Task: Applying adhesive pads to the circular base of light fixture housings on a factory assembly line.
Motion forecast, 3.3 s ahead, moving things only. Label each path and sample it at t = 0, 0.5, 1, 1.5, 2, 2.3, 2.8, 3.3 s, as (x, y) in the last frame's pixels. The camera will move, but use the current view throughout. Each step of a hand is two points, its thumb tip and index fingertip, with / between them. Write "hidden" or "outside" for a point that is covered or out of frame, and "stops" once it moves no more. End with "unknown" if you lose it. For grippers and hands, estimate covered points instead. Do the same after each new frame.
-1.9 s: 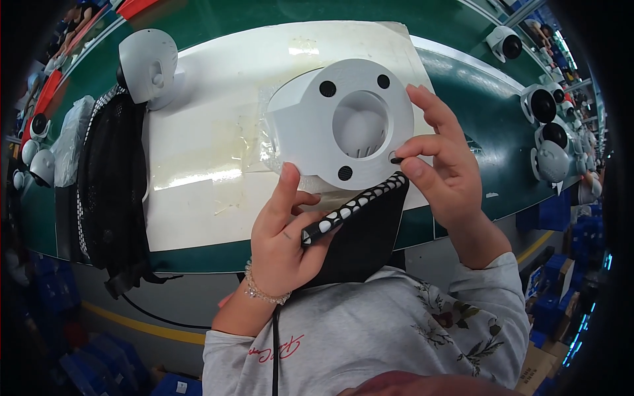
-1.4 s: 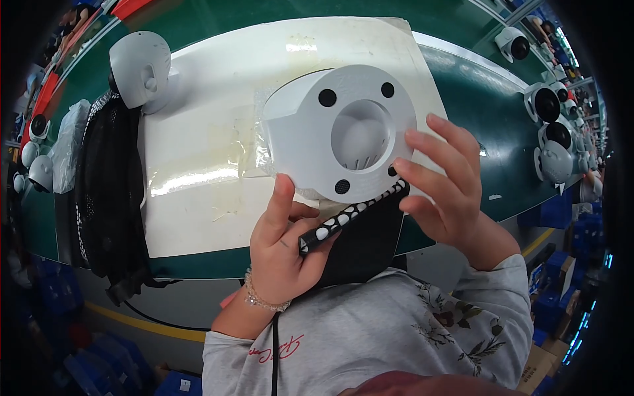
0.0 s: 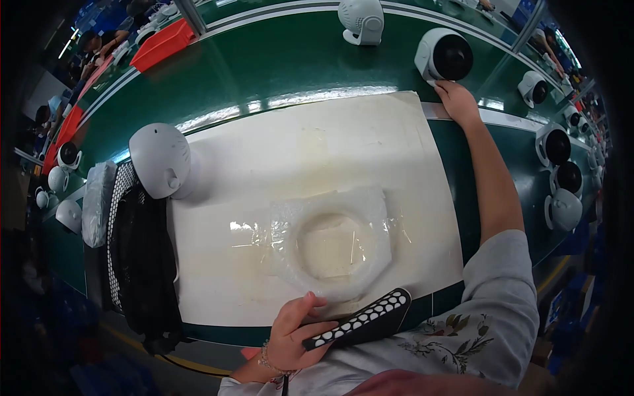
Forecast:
black adhesive pad sheet: (362, 322) (361, 322) (360, 322) (362, 324) (349, 326) (339, 331) (346, 338) (336, 341)
white round housing with base: (444, 55) (473, 68) stops
white round housing with base: (362, 20) (377, 23) (374, 25) (362, 264) (332, 284) (340, 276) stops
left hand: (328, 338)/(335, 322) (329, 342)/(337, 323) (332, 340)/(338, 322) (334, 327)/(330, 321) (324, 324)/(315, 323) (311, 327)/(301, 321) (308, 332)/(293, 322) (305, 333)/(296, 330)
right hand: (440, 89)/(439, 83) (377, 50)/(392, 42) (367, 50)/(374, 38) (391, 220)/(368, 158) (331, 269)/(318, 228) (379, 344)/(380, 334) (385, 324)/(390, 296) (387, 325)/(387, 329)

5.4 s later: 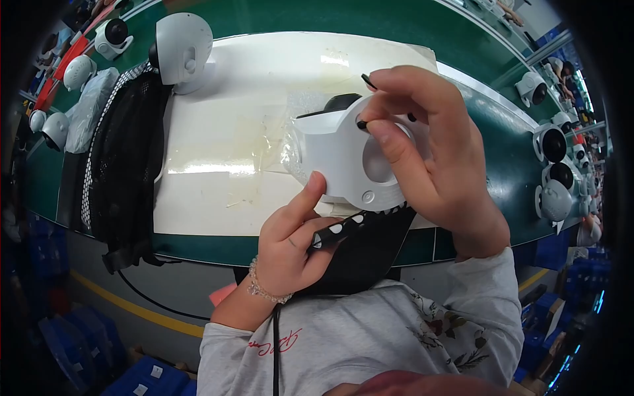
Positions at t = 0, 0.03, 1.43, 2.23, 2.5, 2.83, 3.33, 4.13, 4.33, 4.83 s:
black adhesive pad sheet: (362, 246) (361, 246) (364, 250) (368, 247) (368, 243) (374, 242) (377, 249) (337, 242) (336, 240) (355, 252)
white round housing with base: (355, 150) (352, 151) (368, 166) (380, 154) (378, 150) (396, 122) outside (499, 48) stops
white round housing with base: (554, 201) (554, 201) (554, 201) (554, 201) (554, 201) (554, 201) (554, 201) (558, 205) (559, 199) (438, 137)
left hand: (331, 234)/(335, 216) (332, 235)/(336, 216) (331, 239)/(343, 224) (335, 232)/(336, 216) (333, 236)/(335, 219) (332, 243)/(340, 224) (330, 263)/(345, 244) (299, 239)/(285, 202) (299, 237)/(292, 206) (318, 250)/(319, 241)
right hand: (385, 126)/(377, 76) (387, 126)/(379, 78) (391, 250)/(396, 224) (416, 192)/(418, 182) (423, 203)/(428, 168) (389, 135)/(381, 99) (386, 36)/(388, 32) (530, 189)/(542, 197) (542, 201)/(549, 203) (434, 103)/(416, 103)

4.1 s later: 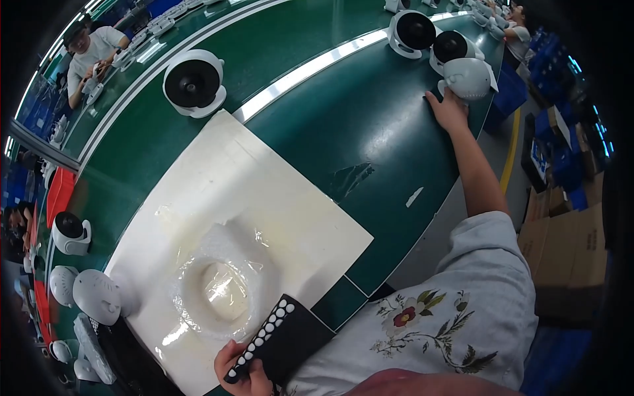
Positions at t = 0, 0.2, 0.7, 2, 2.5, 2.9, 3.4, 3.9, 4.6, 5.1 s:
black adhesive pad sheet: (282, 339) (280, 339) (290, 346) (260, 372) (261, 378) (282, 346) (289, 339) (285, 344) stops
white round housing with base: (468, 79) (462, 81) (189, 345) (194, 335) (194, 335) (188, 346) (190, 335) outside outside (179, 380)
left hand: (253, 361)/(226, 346) (253, 358)/(231, 346) (268, 360)/(260, 359) (249, 363)/(245, 364) (258, 359)/(251, 365) (261, 349)/(246, 354) (261, 339)/(251, 342) (265, 345)/(249, 335) (257, 337)/(245, 340) (263, 344)/(248, 339)
right hand: (431, 93)/(449, 84) (448, 97)/(458, 90) (195, 263)/(201, 251) (267, 351)/(252, 367) (250, 356)/(212, 393) (191, 283)/(116, 235) (196, 296)/(144, 317) (186, 316)/(132, 302) (243, 332)/(244, 325) (262, 352)/(245, 327)

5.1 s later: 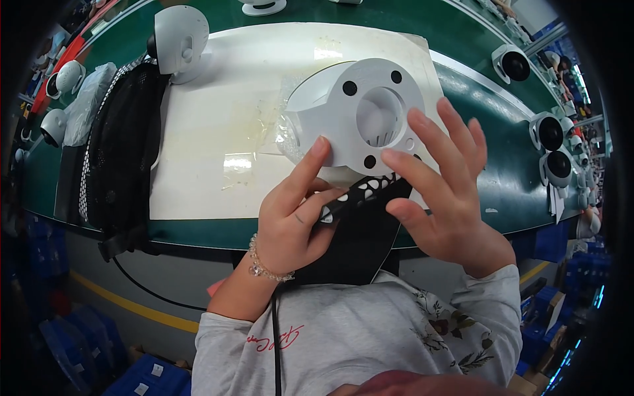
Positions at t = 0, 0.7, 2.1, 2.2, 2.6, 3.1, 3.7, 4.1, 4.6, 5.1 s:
black adhesive pad sheet: (359, 226) (370, 224) (376, 216) (376, 217) (379, 214) (385, 218) (378, 221) (378, 218) (353, 217) (337, 229)
white round housing with base: (352, 117) (363, 116) (471, 6) (467, 1) (524, 72) stops
white round housing with base: outside outside outside outside (425, 1) (456, 48) (351, 127) (354, 119) (355, 113) (355, 113)
white round housing with base: (263, 5) (263, 5) (263, 5) (263, 5) (263, 5) (263, 5) (263, 5) outside (455, 55) (455, 55)
left hand: (331, 210)/(340, 188) (324, 215)/(343, 192) (328, 236)/(345, 215) (332, 237)/(347, 214) (332, 233)/(347, 213) (331, 240)/(354, 215) (320, 242)/(350, 218) (322, 241)/(349, 214) (315, 213)/(309, 198) (308, 221)/(299, 215)
right hand: (395, 197)/(390, 164) (413, 153)/(408, 140) (451, 47)/(454, 49) (444, 43)/(449, 47) (413, 19)/(436, 26) (482, 70)/(485, 31) (335, 19)/(332, 20) (397, 37)/(401, 23) (425, 180)/(427, 135) (378, 213)/(379, 196)

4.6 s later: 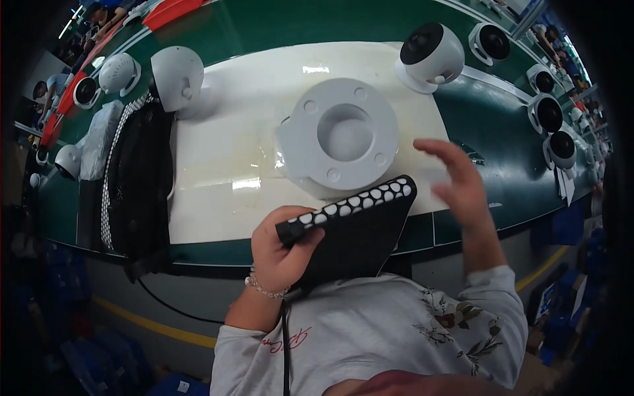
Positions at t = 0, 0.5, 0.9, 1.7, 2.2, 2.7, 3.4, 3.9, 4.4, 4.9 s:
black adhesive pad sheet: (352, 230) (339, 242) (334, 246) (338, 261) (332, 250) (344, 245) (364, 235) (363, 235) (364, 238) (358, 239)
white round housing with base: (339, 137) (339, 137) (339, 137) (339, 137) (339, 137) (339, 137) (342, 138) (342, 139) (339, 140) (320, 138)
left hand: (316, 229)/(309, 216) (310, 238)/(302, 233) (309, 236)/(306, 232) (331, 254)/(330, 242) (330, 248)/(329, 239) (326, 250)/(328, 239) (332, 230)/(331, 217) (328, 229)/(329, 215) (326, 234)/(331, 215) (328, 236)/(333, 214)
right hand: (419, 186)/(419, 142) (375, 223)/(376, 207) (385, 217)/(388, 205) (355, 281)/(346, 288) (353, 239)/(355, 257) (352, 282)/(351, 286) (389, 91)/(389, 8) (390, 95)/(372, 17) (360, 92)/(331, 26) (347, 149)/(293, 113)

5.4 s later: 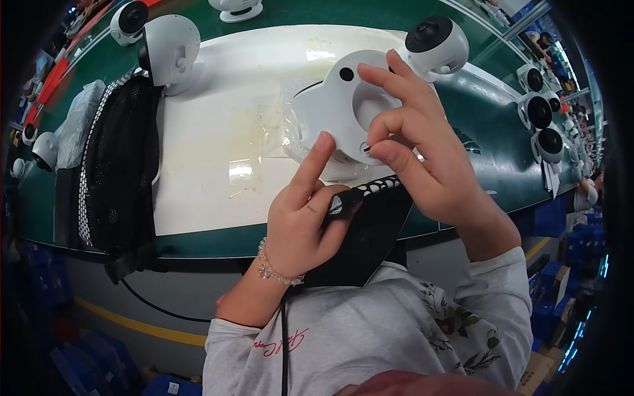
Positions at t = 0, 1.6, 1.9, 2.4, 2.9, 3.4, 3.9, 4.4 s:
black adhesive pad sheet: (369, 226) (374, 222) (371, 219) (375, 221) (381, 216) (380, 220) (377, 214) (364, 219)
white round housing with base: (349, 111) (361, 111) (360, 112) (362, 111) outside outside stops
white round housing with base: (236, 8) (236, 8) (236, 8) (236, 8) (236, 8) outside outside (398, 90)
left hand: (343, 203)/(345, 187) (330, 211)/(347, 191) (329, 210)/(341, 189) (336, 209)/(349, 192) (331, 228)/(349, 210) (348, 246)/(353, 220) (339, 231)/(344, 212) (332, 216)/(327, 200)
right hand: (379, 151)/(383, 145) (411, 152)/(412, 142) (424, 150)/(423, 138) (401, 105)/(382, 89) (286, 21)/(281, 12) (321, 19)/(334, 11) outside (411, 76)/(393, 86)

